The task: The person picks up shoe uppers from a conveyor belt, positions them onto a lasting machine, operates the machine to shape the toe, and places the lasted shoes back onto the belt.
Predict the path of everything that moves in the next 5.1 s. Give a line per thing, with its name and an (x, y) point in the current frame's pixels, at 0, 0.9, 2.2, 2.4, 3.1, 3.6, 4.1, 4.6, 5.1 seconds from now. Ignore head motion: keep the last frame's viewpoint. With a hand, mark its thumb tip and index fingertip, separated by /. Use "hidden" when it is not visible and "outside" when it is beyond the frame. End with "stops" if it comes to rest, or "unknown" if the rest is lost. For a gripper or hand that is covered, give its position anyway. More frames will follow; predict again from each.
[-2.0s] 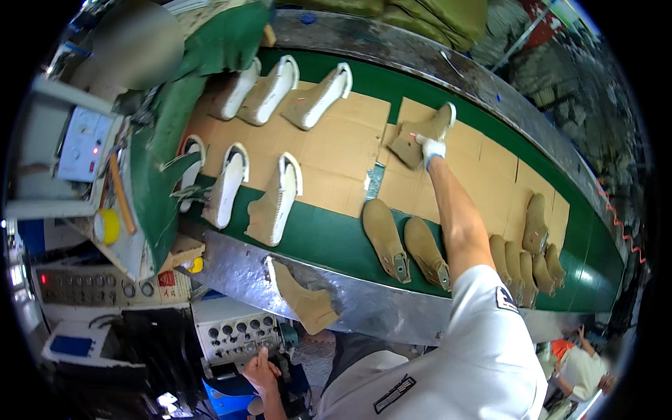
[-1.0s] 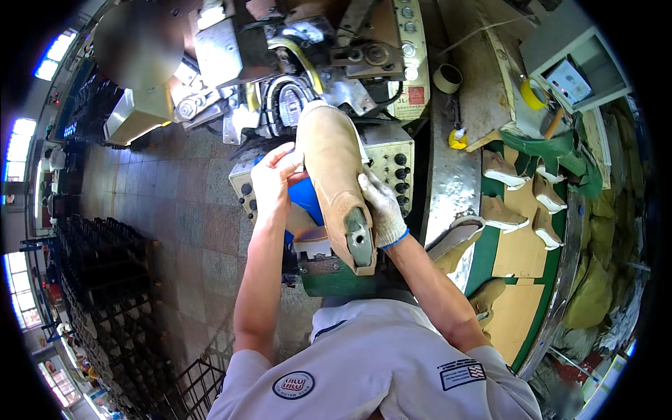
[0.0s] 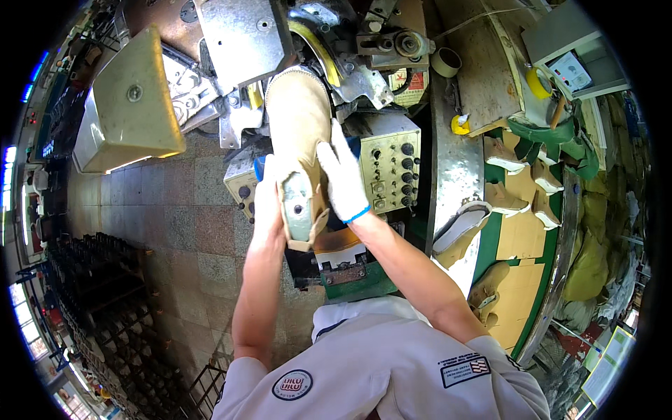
tan shoe upper on a last: (299, 155) (307, 151) (313, 169) (313, 169) (307, 150) (441, 213) (544, 284) (560, 308) (533, 294)
tan shoe upper on a last: hidden hidden (306, 230) (276, 239) (484, 254) (497, 260) (496, 272) stops
left hand: (268, 161)/(294, 163) (285, 160)/(309, 157) (317, 254)/(300, 242) (297, 289)/(265, 263) (302, 165)/(279, 153) (411, 250)/(380, 229) (491, 317)/(509, 290) (558, 301)/(580, 273) (531, 276)/(526, 261)
right hand: (322, 144)/(332, 120) (333, 143)/(331, 138) (419, 203)/(418, 184) (381, 256)/(387, 207) (509, 250)/(499, 243) (500, 256)/(512, 254) (539, 270)/(527, 234) (542, 283)/(538, 253) (528, 282)/(523, 272)

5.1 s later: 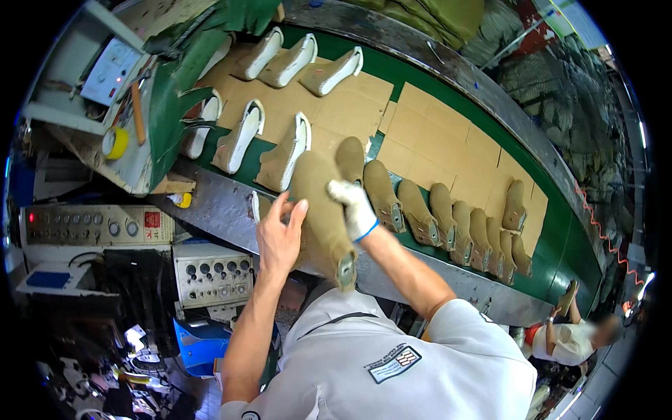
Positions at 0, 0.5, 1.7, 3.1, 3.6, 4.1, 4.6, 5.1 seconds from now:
tan shoe upper on a last: (323, 215) (416, 135) (409, 165) stops
tan shoe upper on a last: (259, 208) (259, 208) (213, 334) (187, 363) (173, 361) (172, 363) stops
left hand: (303, 203)/(289, 195) (282, 245)/(256, 246) (161, 333)/(166, 335) (166, 375)/(164, 367) (159, 378)/(158, 371) (165, 377)/(163, 365) (171, 374)/(170, 361) (168, 376)/(167, 361)
right hand: (329, 188)/(321, 184) (406, 139)/(417, 145) (197, 347)/(189, 328) (174, 358)/(177, 353) (157, 358)/(160, 350) (159, 359)/(161, 352) stops

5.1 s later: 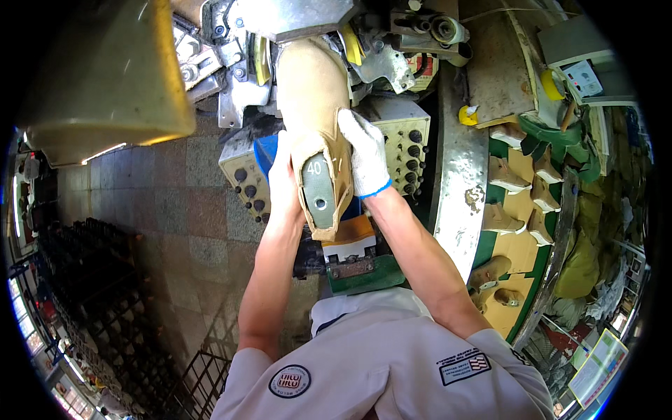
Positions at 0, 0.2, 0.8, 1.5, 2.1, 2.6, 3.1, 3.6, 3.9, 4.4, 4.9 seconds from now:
tan shoe upper on a last: (315, 134) (312, 136) (318, 131) (312, 133) (317, 134) (315, 137) (328, 151) (321, 132) (317, 131) (309, 125) (405, 196)
left hand: (282, 135)/(308, 127) (280, 140)/(304, 131) (287, 139)/(308, 132) (276, 135)/(312, 141) (284, 137)/(320, 140) (287, 141)/(313, 140) (284, 178)/(276, 153) (335, 166)/(288, 134) (332, 167)/(289, 135) (328, 163)/(287, 130) (405, 256)/(368, 206)
right hand: (347, 115)/(329, 114) (338, 119)/(327, 114) (344, 107)/(346, 79) (340, 116)/(341, 109) (343, 120)/(336, 125) (343, 119)/(332, 123) (382, 171)/(379, 154) (427, 215)/(426, 194) (438, 217)/(435, 198) (441, 216)/(440, 198) (435, 241)/(439, 180)

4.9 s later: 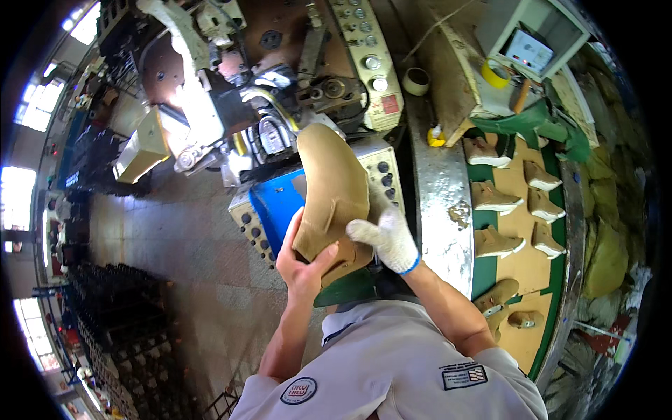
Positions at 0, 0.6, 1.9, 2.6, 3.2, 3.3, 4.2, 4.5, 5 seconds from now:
tan shoe upper on a last: (334, 202) (387, 221) (510, 313) stops
tan shoe upper on a last: (499, 243) (499, 243) (499, 243) (494, 253) (377, 219) (351, 218) (286, 173) (287, 173) (292, 174)
left hand: (335, 247)/(304, 212) (349, 255)/(340, 186) (462, 250)/(457, 245) (421, 259)/(419, 253) (343, 183)/(343, 185) (315, 187)/(316, 190) (268, 180)/(288, 176) (270, 180)/(291, 179) (272, 181)/(298, 181)
right hand: (347, 225)/(358, 183) (376, 260)/(417, 211) (514, 318)/(511, 322) (492, 250)/(494, 250) (401, 202)/(379, 200) (376, 199)/(357, 198) (305, 150)/(296, 152) (307, 149)/(296, 155) (311, 157)/(303, 170)

